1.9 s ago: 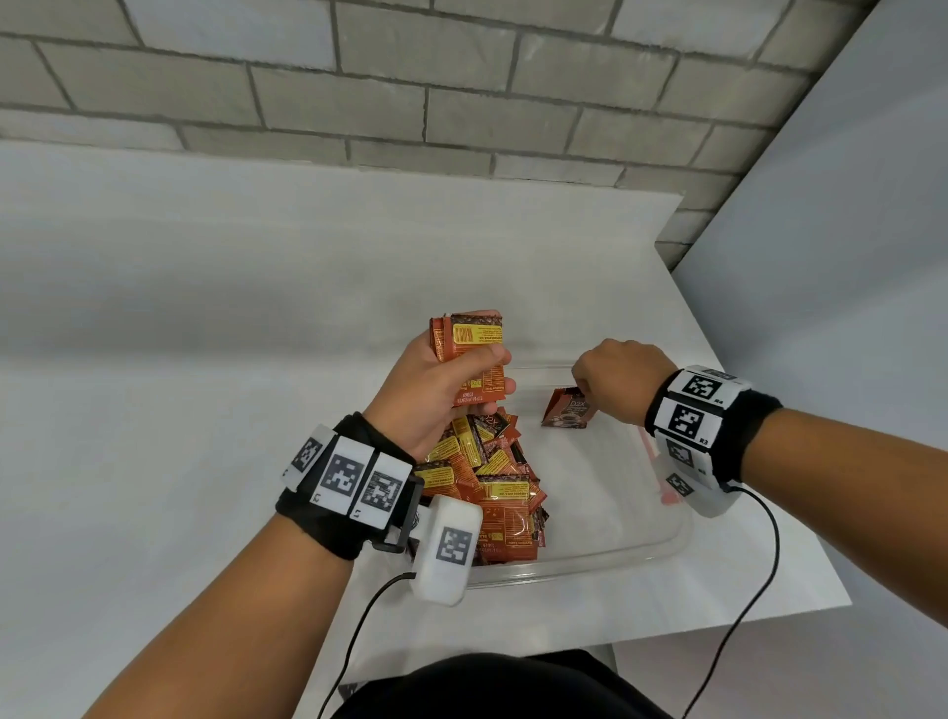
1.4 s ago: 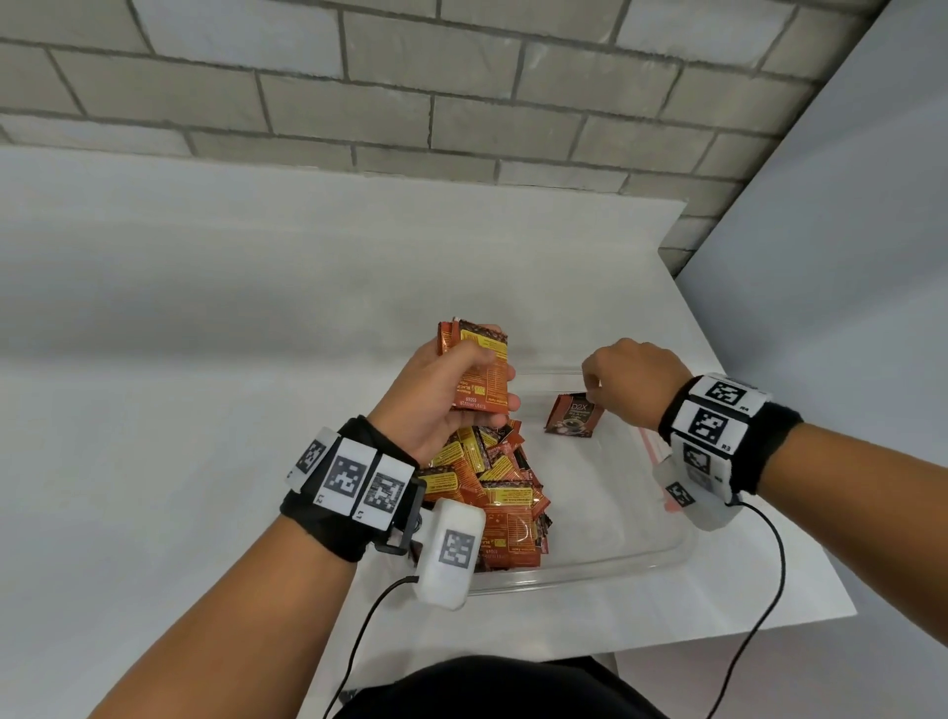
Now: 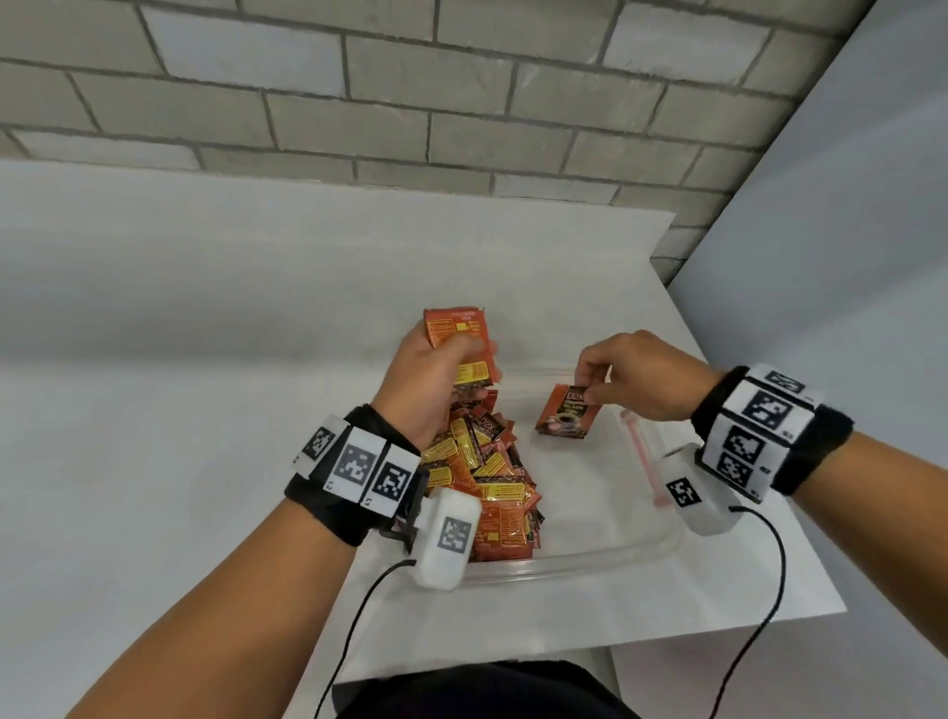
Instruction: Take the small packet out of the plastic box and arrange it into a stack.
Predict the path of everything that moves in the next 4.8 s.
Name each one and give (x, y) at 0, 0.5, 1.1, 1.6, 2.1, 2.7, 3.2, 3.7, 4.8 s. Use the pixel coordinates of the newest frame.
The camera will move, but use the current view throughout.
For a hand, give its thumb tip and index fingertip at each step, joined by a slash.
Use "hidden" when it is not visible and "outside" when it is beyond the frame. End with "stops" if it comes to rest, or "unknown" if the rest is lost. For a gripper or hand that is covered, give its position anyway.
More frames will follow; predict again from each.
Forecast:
bunch of orange coffee packets: (461, 348) (460, 358) (465, 357) (485, 363) (484, 357) (477, 351) (450, 350) (438, 355) (436, 361)
orange and black coffee packet: hidden hidden hidden (531, 375) (539, 372) (533, 365) (564, 391) (566, 418) (563, 421)
left hand: (484, 336)/(488, 323) (480, 347)/(486, 330) (487, 347)/(492, 330) (541, 361)/(543, 346) (527, 359)/(534, 335) (524, 360)/(534, 335) (492, 335)/(489, 323) (470, 333)/(469, 320) (464, 341)/(466, 332)
right hand: (582, 393)/(578, 391) (592, 401)/(588, 402) (584, 397)/(589, 390) (537, 359)/(542, 339) (558, 368)/(559, 344) (551, 351)/(529, 327) (592, 372)/(586, 371) (594, 412)/(582, 415) (592, 392)/(589, 393)

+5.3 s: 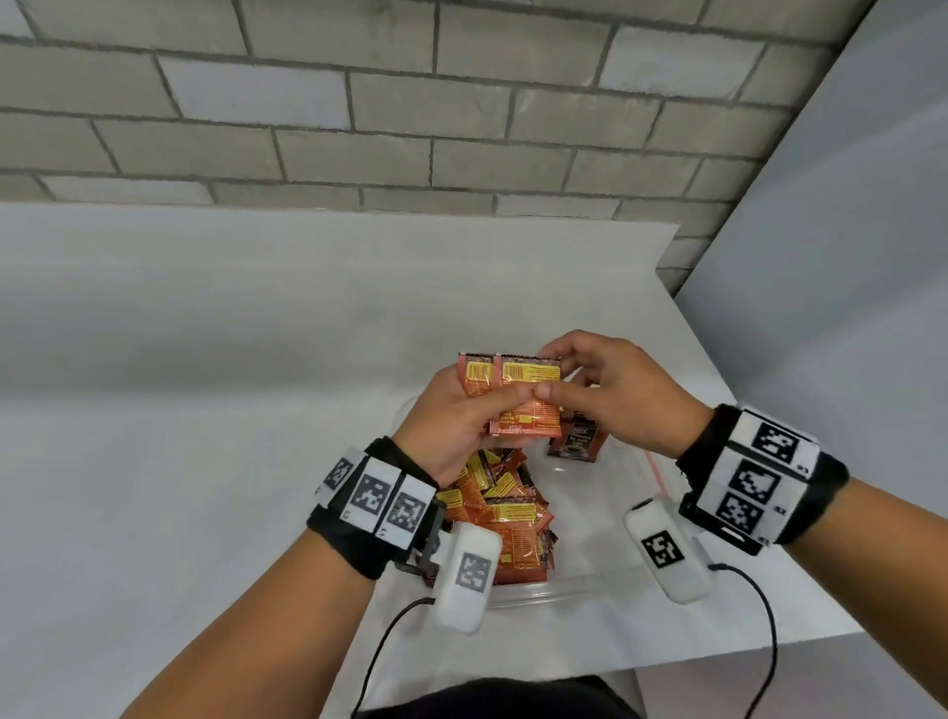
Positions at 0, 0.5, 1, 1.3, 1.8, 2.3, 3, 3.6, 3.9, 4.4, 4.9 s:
bunch of orange coffee packets: (478, 385) (486, 382) (456, 380) (449, 385) (447, 383) (503, 399) (580, 404) (582, 435) (583, 439) stops
orange and black coffee packet: (527, 396) (542, 390) (580, 440) (575, 439) (576, 441) (582, 446) (582, 446) hidden hidden hidden hidden
left hand: (530, 385)/(537, 373) (520, 390)/(538, 370) (482, 362)/(489, 354) (471, 362)/(479, 358) (469, 359)/(475, 355) (512, 394)/(520, 379) (573, 401)/(581, 381) (573, 387)/(567, 416) (573, 392)/(580, 421) (577, 399)/(579, 427) (577, 404)/(575, 417)
right hand: (531, 386)/(531, 360) (550, 393)/(550, 359) (595, 427)/(590, 425) (602, 428)/(601, 436) (596, 422)/(599, 422) (567, 392)/(569, 377) (598, 381)/(590, 347) (605, 448)/(608, 445) (612, 435)/(612, 425) (598, 438)/(594, 415) (608, 396)/(616, 391)

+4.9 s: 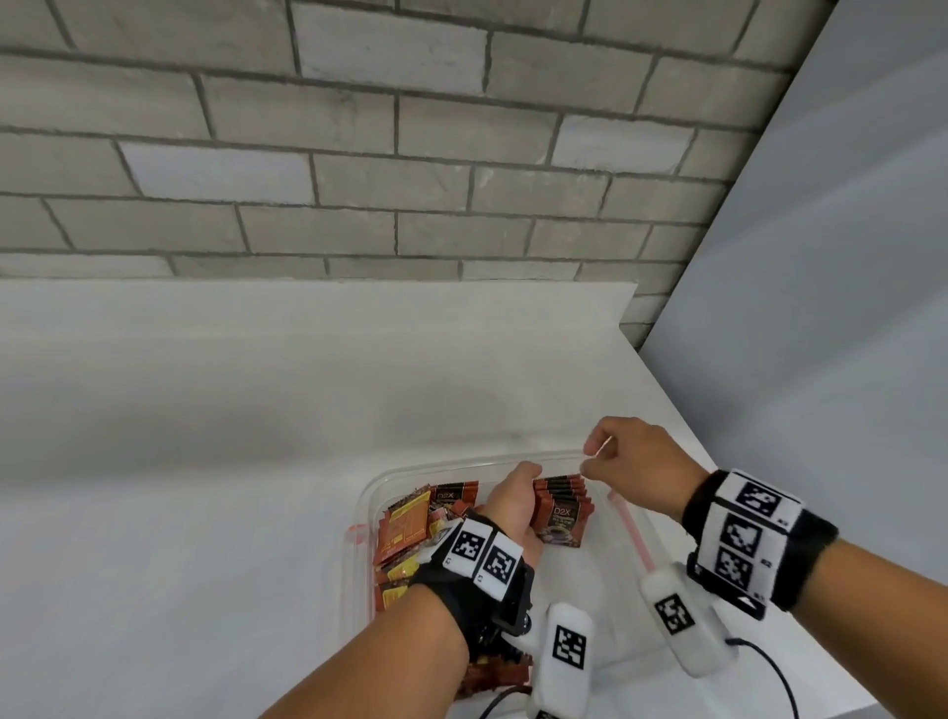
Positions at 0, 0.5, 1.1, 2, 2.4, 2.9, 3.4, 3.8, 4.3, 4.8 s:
bunch of orange coffee packets: hidden hidden hidden (402, 526) (403, 534) (445, 507) (465, 465) (438, 469) (392, 467) (322, 476)
left hand: (550, 474)/(549, 489) (550, 470)/(557, 488) (552, 470)/(553, 488) (367, 536)/(363, 502) (369, 531)/(364, 502) (365, 530)/(360, 506) (374, 425)/(389, 422) (441, 496)/(452, 454) (402, 474)/(417, 439) (339, 477)/(347, 446)
right hand: (581, 465)/(588, 459) (588, 497)/(584, 495) (594, 500)/(588, 503) (393, 537)/(436, 540) (397, 573)/(410, 538) (435, 522)/(437, 472) (459, 464)/(450, 401) (430, 450)/(418, 411) (414, 479)/(416, 445) (405, 564)/(415, 519)

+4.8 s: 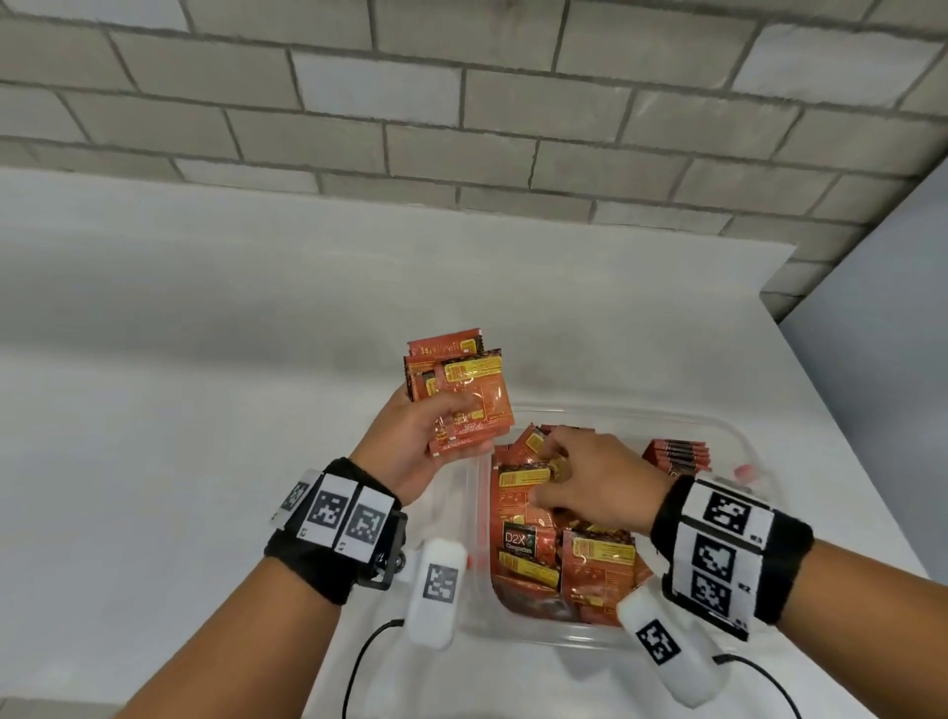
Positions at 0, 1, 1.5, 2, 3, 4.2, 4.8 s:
bunch of orange coffee packets: (459, 394) (580, 382) (585, 394) (589, 396) (608, 395) (710, 407) (695, 446)
left hand: (477, 398)/(483, 371) (623, 412)/(636, 371) (606, 392)/(616, 371) (594, 386)/(606, 373) (600, 376)/(613, 377) (716, 368)/(724, 378) (731, 442)/(737, 426)
right hand: (523, 491)/(532, 453) (625, 368)/(604, 359) (653, 393)/(633, 379) (653, 397)/(635, 375) (690, 408)/(671, 377) (727, 402)/(691, 362) (649, 512)/(685, 332)

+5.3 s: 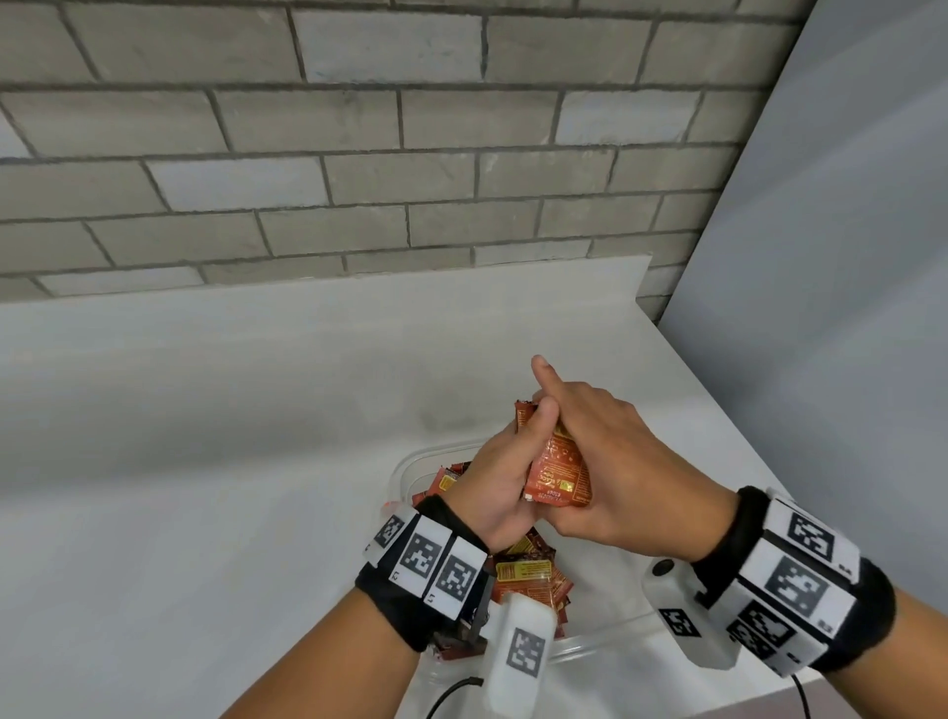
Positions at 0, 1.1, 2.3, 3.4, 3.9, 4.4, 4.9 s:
bunch of orange coffee packets: (552, 457) (496, 425) (445, 441) (480, 461) (466, 451) (443, 444) (440, 449)
orange and black coffee packet: hidden (526, 420) (577, 491) (584, 500) (584, 500) hidden hidden
orange and black coffee packet: hidden hidden (449, 441) (498, 462) (565, 471) (585, 493) (583, 496)
orange and black coffee packet: hidden hidden hidden hidden (472, 453) (443, 453) (436, 456)
left hand: (567, 397)/(588, 400) (522, 423)/(532, 412) (466, 418)/(476, 415) (497, 449)/(504, 414) (488, 442)/(494, 408) (455, 428)/(469, 404) (450, 430)/(465, 410)
right hand: (537, 511)/(526, 361) (538, 473)/(539, 462) (610, 475)/(611, 480) (521, 421)/(519, 396) (576, 445)/(567, 446) (606, 487)/(603, 486) (608, 485)/(609, 479)

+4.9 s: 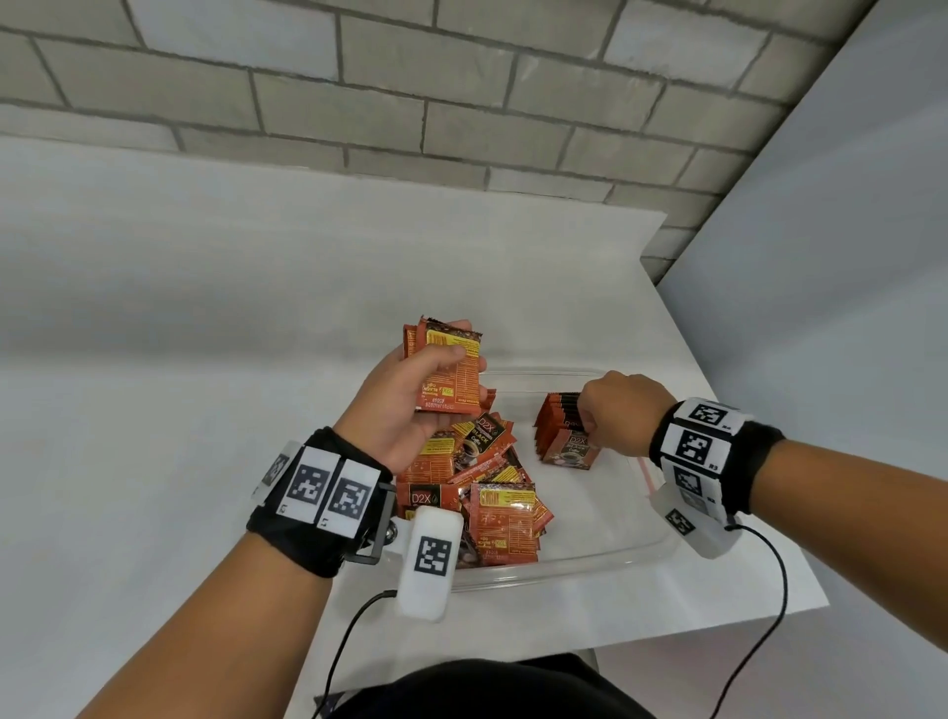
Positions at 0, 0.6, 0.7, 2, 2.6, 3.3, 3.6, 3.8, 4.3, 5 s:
bunch of orange coffee packets: (446, 366) (493, 384) (500, 390) (467, 364) (460, 365) (464, 372) (478, 378) (495, 390) (476, 362) (462, 369)
orange and black coffee packet: (450, 369) (509, 390) (528, 396) (576, 442) (570, 439) (574, 442) (580, 446) (585, 452) (585, 452) hidden
orange and black coffee packet: hidden hidden hidden (476, 363) (467, 366) (472, 372) (487, 380) (524, 395) (525, 365) (574, 443)
left hand: (462, 347)/(476, 331) (511, 380)/(520, 346) (530, 389)/(536, 349) (506, 357)/(497, 327) (497, 354)/(486, 327) (498, 355)/(494, 336) (489, 364)/(503, 341) (526, 387)/(532, 347) (514, 368)/(519, 334) (500, 348)/(497, 326)
right hand: (597, 430)/(598, 424) (560, 379)/(556, 356) (545, 386)/(538, 345) (600, 451)/(603, 447) (591, 433)/(596, 431) (584, 443)/(594, 419) (562, 412)/(578, 394) (538, 370)/(532, 325) (522, 415)/(527, 394) (590, 437)/(597, 434)

